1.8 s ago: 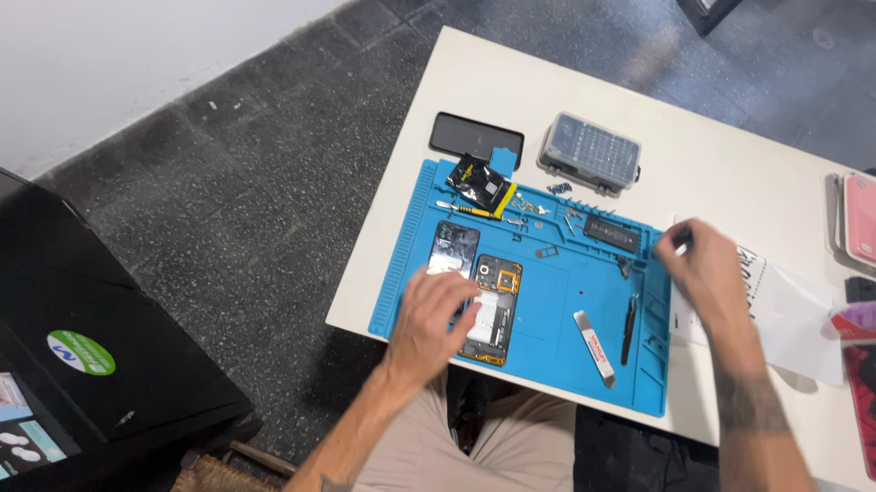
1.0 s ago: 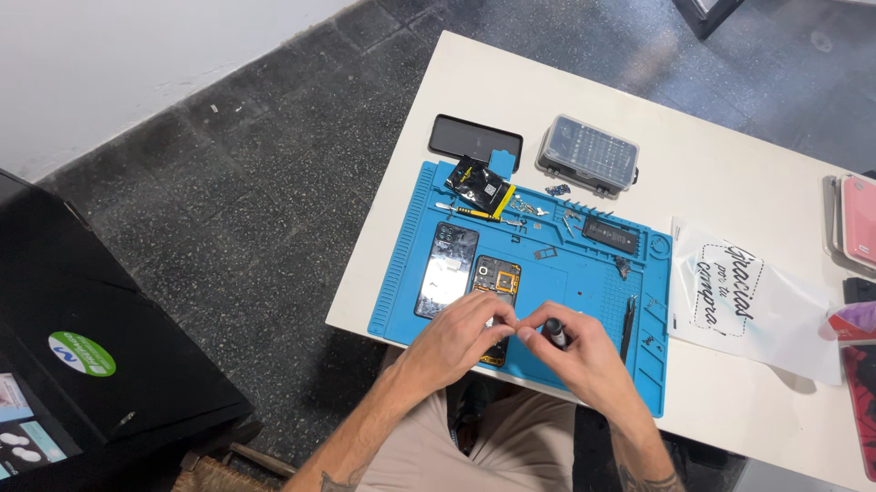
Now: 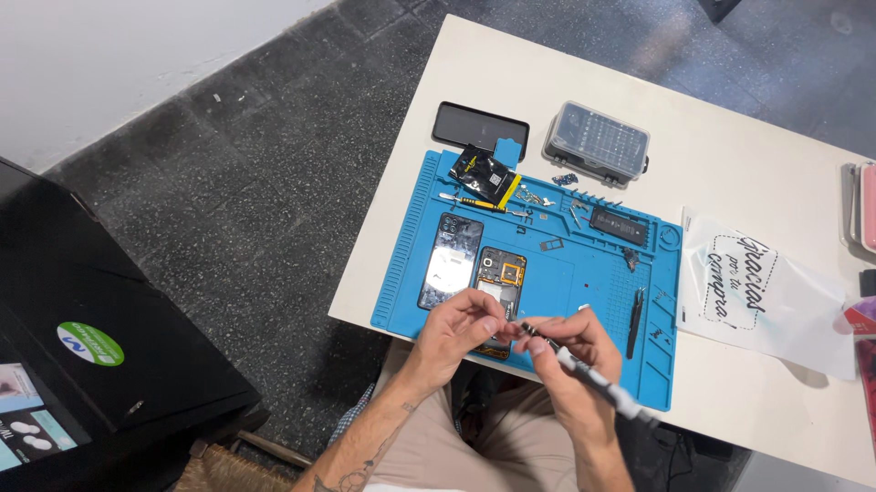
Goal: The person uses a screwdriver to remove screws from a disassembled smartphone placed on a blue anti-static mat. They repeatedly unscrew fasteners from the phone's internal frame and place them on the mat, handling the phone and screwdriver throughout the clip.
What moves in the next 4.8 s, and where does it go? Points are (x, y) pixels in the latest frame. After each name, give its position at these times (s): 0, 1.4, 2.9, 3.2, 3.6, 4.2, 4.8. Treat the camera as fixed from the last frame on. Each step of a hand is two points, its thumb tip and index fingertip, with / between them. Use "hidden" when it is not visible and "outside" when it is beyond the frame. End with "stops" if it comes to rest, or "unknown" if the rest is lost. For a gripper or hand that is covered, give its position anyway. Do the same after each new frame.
black and silver precision screwdriver: (586, 373) (581, 355) (572, 348) (573, 287) (528, 249) (510, 253) hidden
left hand: (495, 322)/(500, 318) (495, 326)/(497, 321) (493, 322)/(492, 318) (468, 315)/(468, 322) (475, 318)/(472, 328) (501, 264)/(504, 248) (481, 314)/(469, 287)
right hand: (531, 339)/(545, 341) (524, 324)/(535, 339) (506, 324)/(506, 323) (519, 268)/(521, 280) (482, 260)/(496, 280) (470, 276)/(478, 254) (496, 254)/(518, 265)

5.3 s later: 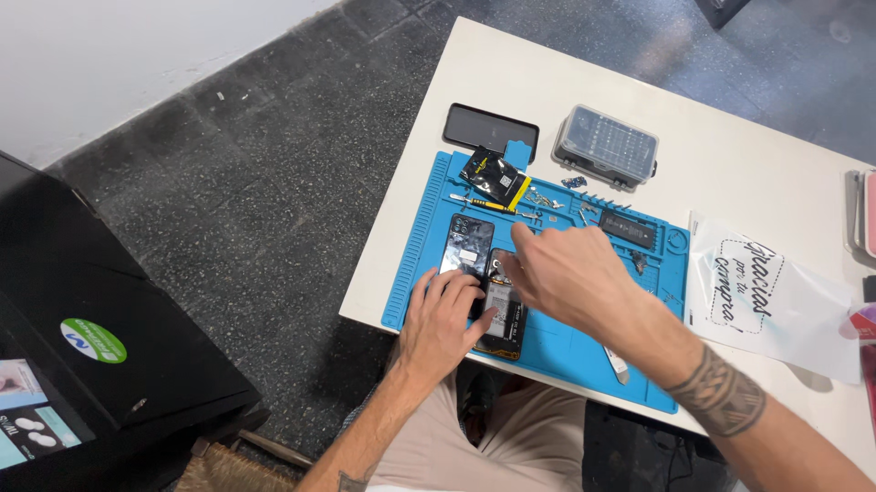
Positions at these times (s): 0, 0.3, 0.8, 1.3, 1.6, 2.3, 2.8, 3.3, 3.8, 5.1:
black and silver precision screwdriver: hidden hidden hidden hidden (562, 253) (723, 248) (689, 227) (682, 227) (681, 219) (645, 363)
left hand: (495, 311)/(480, 299) (494, 307)/(480, 298) (489, 305)/(481, 298) (488, 305)/(481, 299) (488, 305)/(482, 300) (487, 300)/(483, 298) (486, 300)/(482, 300) (483, 303)/(483, 300) (482, 305)/(483, 305) (517, 323)/(515, 317)
right hand: (516, 256)/(533, 259) (517, 257)/(530, 257) (515, 250)/(534, 258) (518, 260)/(530, 258) (545, 258)/(558, 251) (695, 233)/(700, 239) (672, 234)/(689, 248) (672, 237)/(698, 249) (666, 225)/(689, 245) (648, 326)/(581, 326)

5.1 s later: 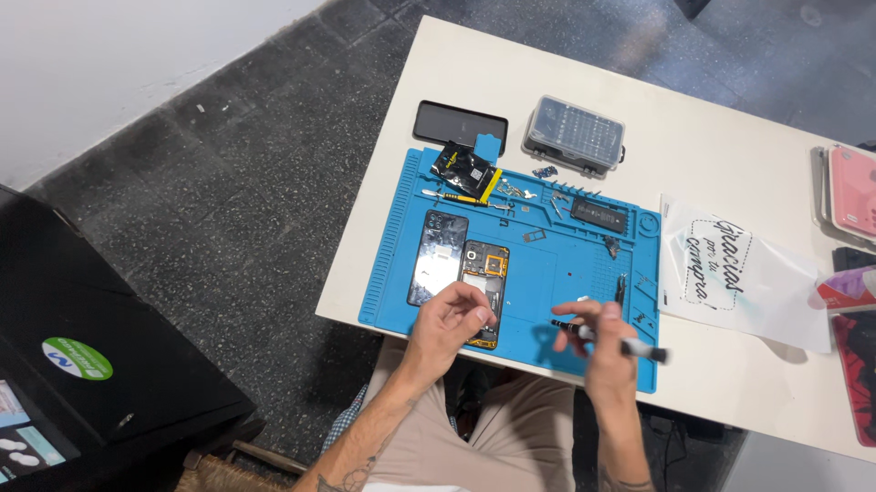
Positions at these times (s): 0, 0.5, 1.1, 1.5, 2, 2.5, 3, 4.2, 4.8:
black and silver precision screwdriver: (613, 342) (575, 359) (576, 359) (575, 346) (558, 286) (506, 236) (499, 239) hidden hidden
left hand: (488, 310)/(487, 305) (492, 320)/(491, 319) (494, 326)/(494, 322) (492, 326)/(490, 323) (474, 316)/(471, 314) (473, 325)/(467, 328) (425, 278)/(439, 298) (477, 301)/(453, 275) (477, 301)/(458, 275)
right hand: (613, 305)/(553, 310) (513, 330)/(527, 339) (517, 329)/(529, 339) (515, 319)/(525, 335) (502, 263)/(511, 290) (466, 246)/(476, 263) (463, 246)/(472, 263) (472, 231)/(495, 233) (482, 231)/(503, 230)

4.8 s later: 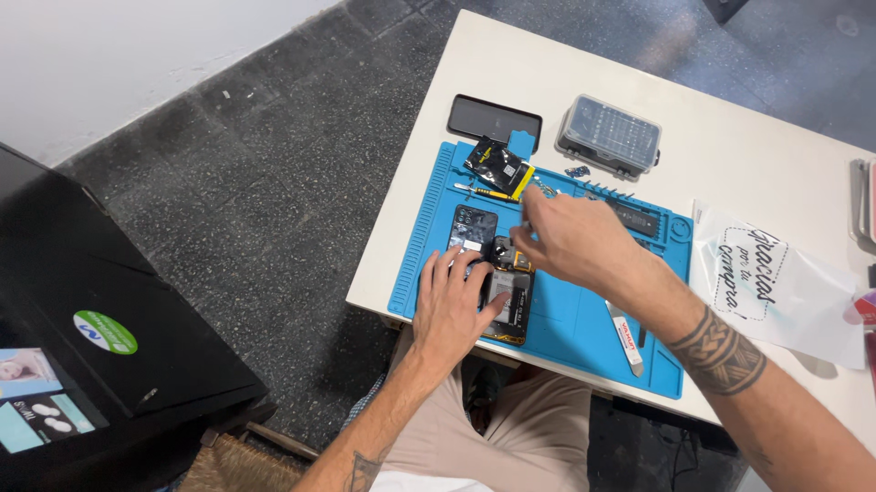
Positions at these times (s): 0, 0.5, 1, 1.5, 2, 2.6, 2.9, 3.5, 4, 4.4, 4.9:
black and silver precision screwdriver: hidden hidden (524, 242) (559, 218) (721, 204) (683, 220) (691, 234) (579, 313) (635, 333) (593, 339) (589, 335)
left hand: (506, 297)/(489, 270) (506, 297)/(489, 271) (507, 295)/(489, 271) (504, 296)/(488, 270) (505, 292)/(488, 270) (505, 292)/(488, 269) (512, 304)/(505, 289) (529, 319)/(535, 319) (515, 305)/(511, 303) (507, 310)/(506, 304) (508, 308)/(510, 306)
right hand: (519, 227)/(539, 227) (523, 220)/(544, 235) (512, 235)/(531, 224) (540, 218)/(558, 218) (704, 218)/(686, 210) (681, 227)/(687, 219) (668, 239)/(665, 236) (537, 318)/(542, 319) (576, 318)/(590, 322) (535, 311)/(547, 319) (530, 309)/(540, 318)

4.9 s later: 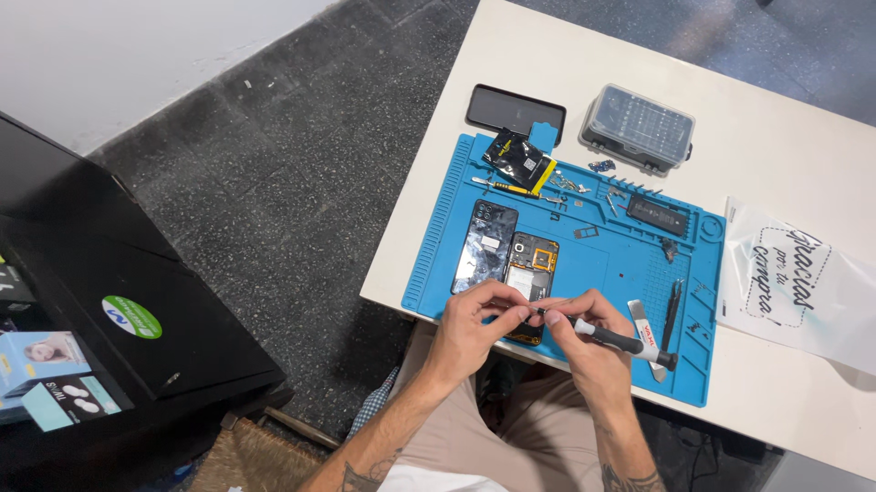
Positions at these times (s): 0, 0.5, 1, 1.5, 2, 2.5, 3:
black and silver precision screwdriver: (610, 339) (581, 229) (561, 218) (550, 210) (535, 228) hidden hidden
left hand: (525, 308)/(527, 306) (525, 311)/(522, 302) (522, 307)/(520, 305) (543, 224)/(545, 209) (531, 240)/(526, 242) (527, 304)/(522, 287) (511, 307)/(519, 298)
right hand: (549, 310)/(559, 320) (527, 231)/(539, 248) (518, 228)/(535, 245) (526, 242)/(538, 237) (536, 241)/(534, 223) (544, 222)/(560, 221) (545, 211)/(569, 229)

